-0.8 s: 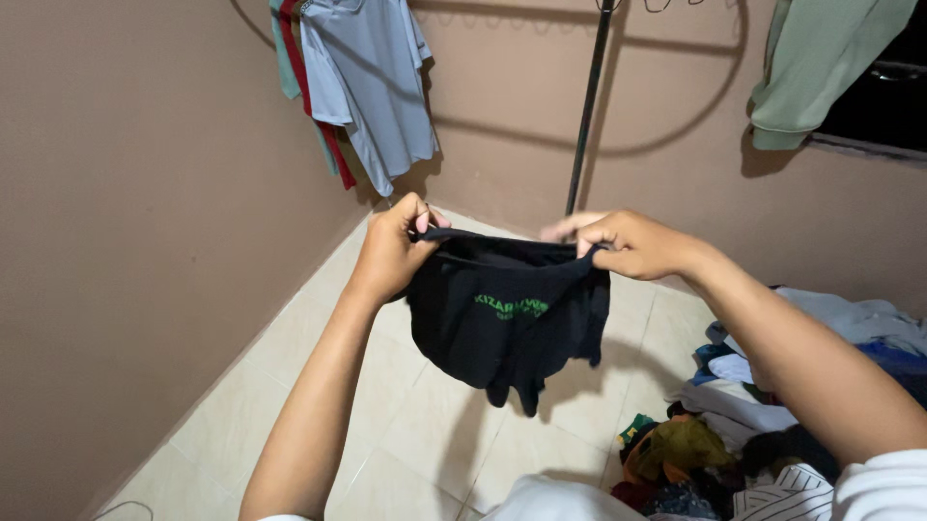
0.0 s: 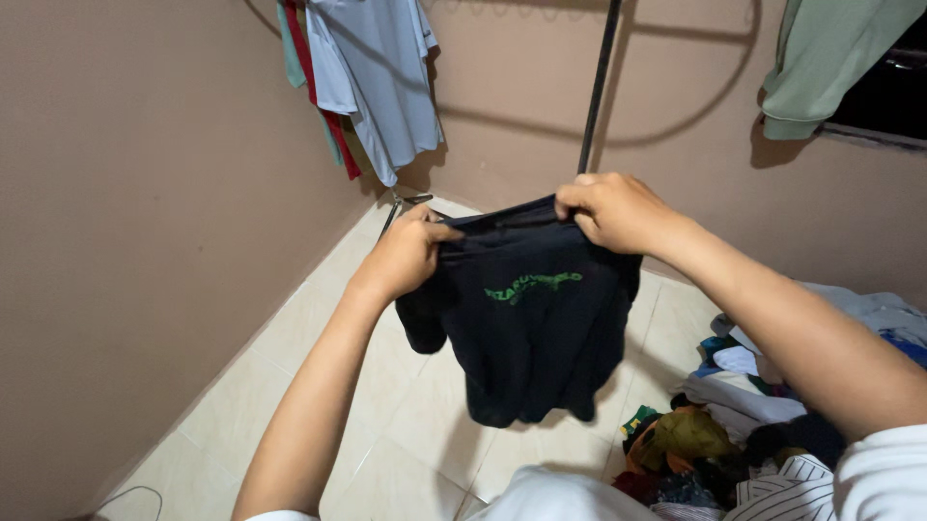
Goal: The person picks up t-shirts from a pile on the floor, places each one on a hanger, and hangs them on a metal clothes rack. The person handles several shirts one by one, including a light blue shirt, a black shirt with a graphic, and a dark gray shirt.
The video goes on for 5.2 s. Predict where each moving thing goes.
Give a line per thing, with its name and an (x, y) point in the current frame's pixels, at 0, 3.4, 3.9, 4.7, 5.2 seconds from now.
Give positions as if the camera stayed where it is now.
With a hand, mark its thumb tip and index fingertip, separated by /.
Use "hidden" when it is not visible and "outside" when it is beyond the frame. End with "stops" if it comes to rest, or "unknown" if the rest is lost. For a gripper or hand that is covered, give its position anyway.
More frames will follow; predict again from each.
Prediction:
black t-shirt with green lettering: (529, 318) hidden hidden (533, 332) (497, 305)
thin wire hanger: hidden outside outside (853, 240) (632, 182)

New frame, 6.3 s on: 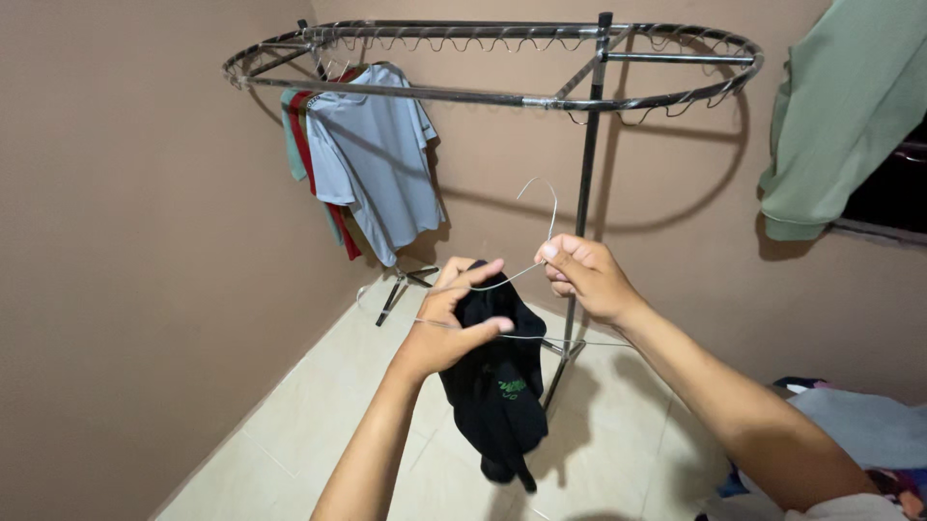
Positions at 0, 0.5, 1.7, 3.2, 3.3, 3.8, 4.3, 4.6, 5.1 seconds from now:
black t-shirt with green lettering: (495, 376) (452, 360) (272, 377) (392, 348) (388, 354) (371, 337) (372, 335) (377, 336) (385, 340)
thin wire hanger: (514, 301) (545, 241) (303, 246) (368, 235) (358, 243) (334, 226) (332, 230) (336, 233) (347, 228)
left hand: (503, 326)/(500, 270) (454, 313)/(438, 279) (85, 288)/(90, 277) (279, 277)/(282, 273) (291, 275)/(290, 271) (252, 265)/(251, 268) (260, 264)/(256, 259) (262, 267)/(262, 257) (268, 272)/(269, 263)
right hand: (549, 249)/(540, 265) (535, 197)/(524, 208) (322, 209)/(321, 221) (361, 197)/(368, 202) (348, 207)/(356, 211) (406, 208)/(397, 204) (418, 200)/(408, 198) (418, 205)/(410, 204) (425, 208)/(418, 208)

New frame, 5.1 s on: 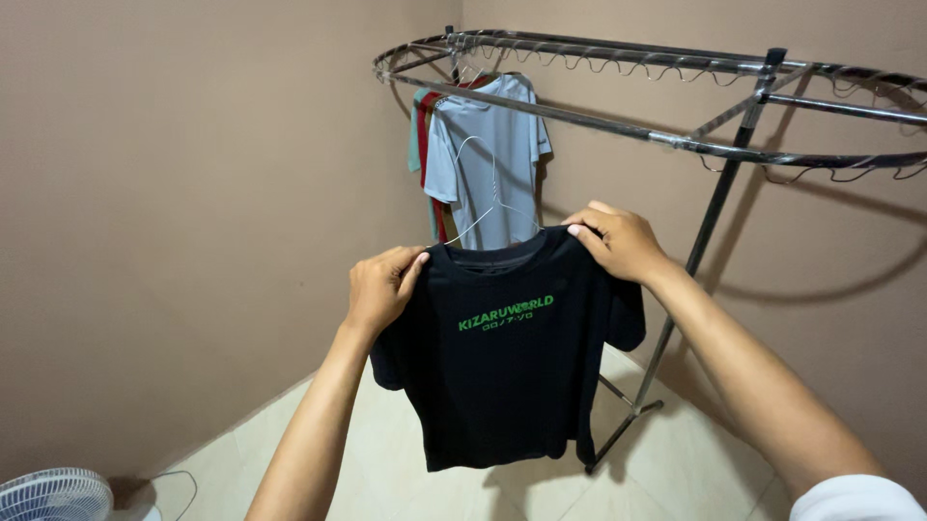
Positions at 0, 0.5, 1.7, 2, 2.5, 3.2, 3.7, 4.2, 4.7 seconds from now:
black t-shirt with green lettering: (507, 344) (509, 349) (523, 270) (523, 245) (531, 204) (529, 139) (526, 154) (523, 153) (511, 158)
thin wire hanger: (498, 232) (503, 241) (532, 203) (532, 172) (546, 118) (538, 59) (533, 78) (531, 77) (527, 73)
left hand: (425, 256)/(426, 248) (428, 272)/(429, 263) (466, 222)/(463, 221) (474, 189)/(468, 190) (494, 130)/(488, 130) (491, 88)/(486, 87) (488, 109)/(483, 108) (484, 116)/(483, 112) (462, 175)/(457, 178)
right hand: (575, 229)/(567, 226) (570, 237)/(562, 234) (590, 213)/(584, 210) (582, 190)/(578, 187) (591, 140)/(587, 137) (586, 80)/(585, 81) (576, 94)/(572, 91) (567, 96)/(566, 86) (559, 133)/(570, 107)

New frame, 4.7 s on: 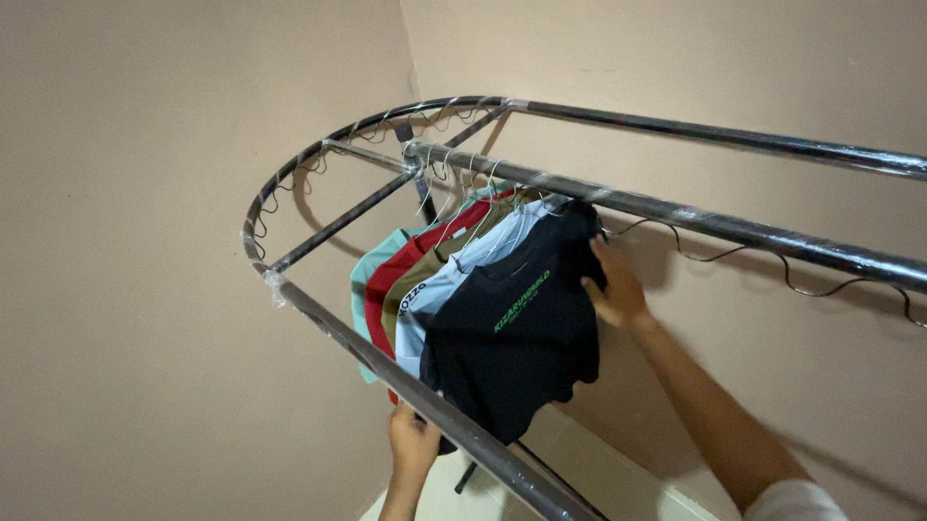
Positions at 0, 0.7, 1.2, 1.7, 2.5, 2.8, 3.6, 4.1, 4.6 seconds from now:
black t-shirt with green lettering: (514, 330) (553, 335) stops
left hand: (441, 394)/(433, 395) (443, 484)/(400, 453) outside outside unknown
right hand: (584, 281)/(594, 240) (632, 438)/(657, 397) outside outside unknown

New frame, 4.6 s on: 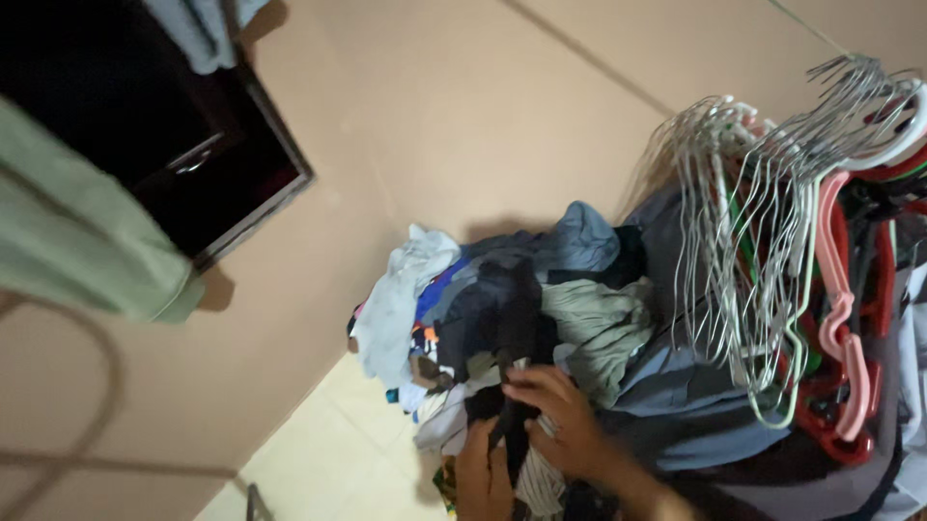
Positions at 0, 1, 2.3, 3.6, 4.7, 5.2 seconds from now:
dark gray t-shirt: (495, 333) outside outside outside outside outside
gray-green garment: (598, 330) (566, 428) (608, 345) stops
left hand: (503, 441)/(504, 419) outside outside unknown
right hand: (532, 432)/(512, 403) (591, 344)/(598, 343) outside/(268, 507) outside (713, 107)/(712, 99) (726, 103)/(717, 104)

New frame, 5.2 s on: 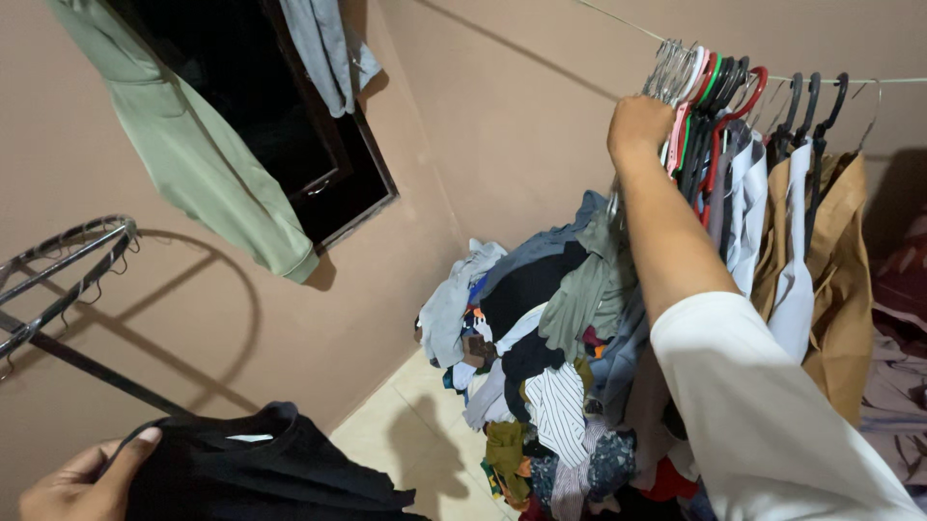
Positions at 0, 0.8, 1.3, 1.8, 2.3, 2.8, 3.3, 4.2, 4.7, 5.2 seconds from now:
dark gray t-shirt: (261, 470) (243, 477) (268, 464) (260, 464) (290, 426) (362, 361) (391, 330) (267, 473) outside outside
thin wire hanger: hidden hidden hidden hidden (623, 124) (569, 126) (520, 149) (296, 327) (180, 478) outside
left hand: (149, 434)/(143, 447) (156, 443)/(150, 452) (176, 436)/(170, 451) (184, 435)/(180, 449) (244, 367)/(243, 379) (313, 299)/(316, 312) (356, 230)/(352, 243) (193, 372)/(171, 376) outside outside
right hand: (633, 117)/(631, 120) (607, 97)/(628, 88) (644, 73)/(662, 70) (647, 66)/(659, 70) (635, 31)/(651, 35) (579, 9)/(600, 1) (493, 20)/(513, 10) (273, 229)/(280, 228) (157, 426)/(170, 449) outside

